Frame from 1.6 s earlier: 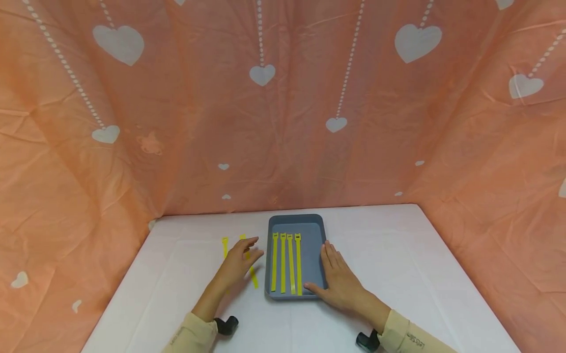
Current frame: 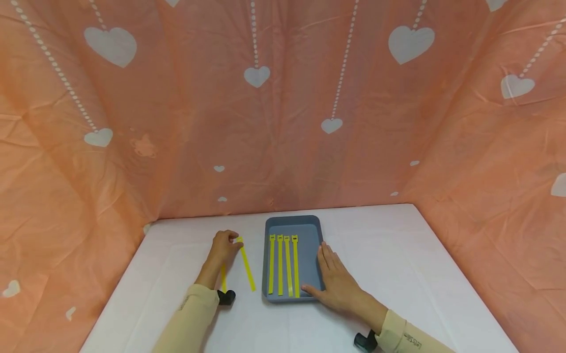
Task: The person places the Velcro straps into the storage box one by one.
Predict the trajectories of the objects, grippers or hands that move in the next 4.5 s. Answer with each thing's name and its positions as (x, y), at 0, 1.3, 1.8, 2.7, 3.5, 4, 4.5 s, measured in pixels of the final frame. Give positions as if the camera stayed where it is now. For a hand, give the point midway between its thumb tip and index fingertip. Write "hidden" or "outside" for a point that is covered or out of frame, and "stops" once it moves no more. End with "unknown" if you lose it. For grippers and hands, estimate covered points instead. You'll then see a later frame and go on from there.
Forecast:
yellow Velcro strap: (247, 264) (247, 264) (247, 264) (247, 262) (249, 243) (252, 236) (264, 234)
left hand: (236, 241) (235, 241) (235, 241) (235, 235) (237, 218) (240, 211) (250, 208)

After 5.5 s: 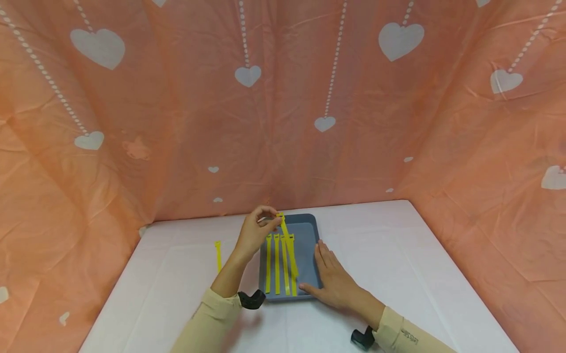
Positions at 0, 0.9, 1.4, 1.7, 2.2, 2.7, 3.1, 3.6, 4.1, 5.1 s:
yellow Velcro strap: (290, 245) (298, 252) (300, 256) (301, 257) stops
left hand: (277, 218) (288, 224) (292, 228) (293, 231) (294, 234) (295, 235) (294, 235) (294, 235) (292, 233) (269, 229)

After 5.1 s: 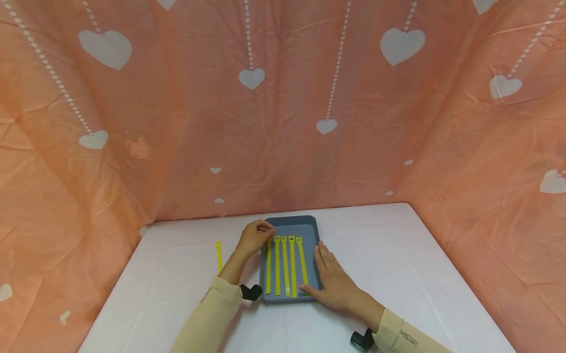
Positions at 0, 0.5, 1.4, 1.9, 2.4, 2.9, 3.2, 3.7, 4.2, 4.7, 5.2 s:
left hand: (270, 230) (257, 231) (232, 234) (217, 235) (212, 239) (214, 242) (213, 244) (214, 245) (214, 246) (217, 245) (217, 241)

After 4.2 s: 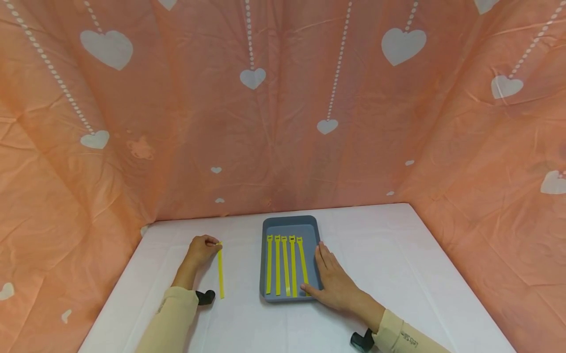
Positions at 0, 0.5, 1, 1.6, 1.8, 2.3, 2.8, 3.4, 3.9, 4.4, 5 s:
yellow Velcro strap: (221, 271) (223, 269) (225, 266) (230, 257) (233, 253) (242, 244) (256, 236) (277, 238) (292, 242) (302, 245) (310, 250)
left hand: (215, 246) (217, 245) (218, 241) (224, 228) (226, 224) (234, 214) (249, 208) (269, 209) (284, 213) (293, 216) (299, 221)

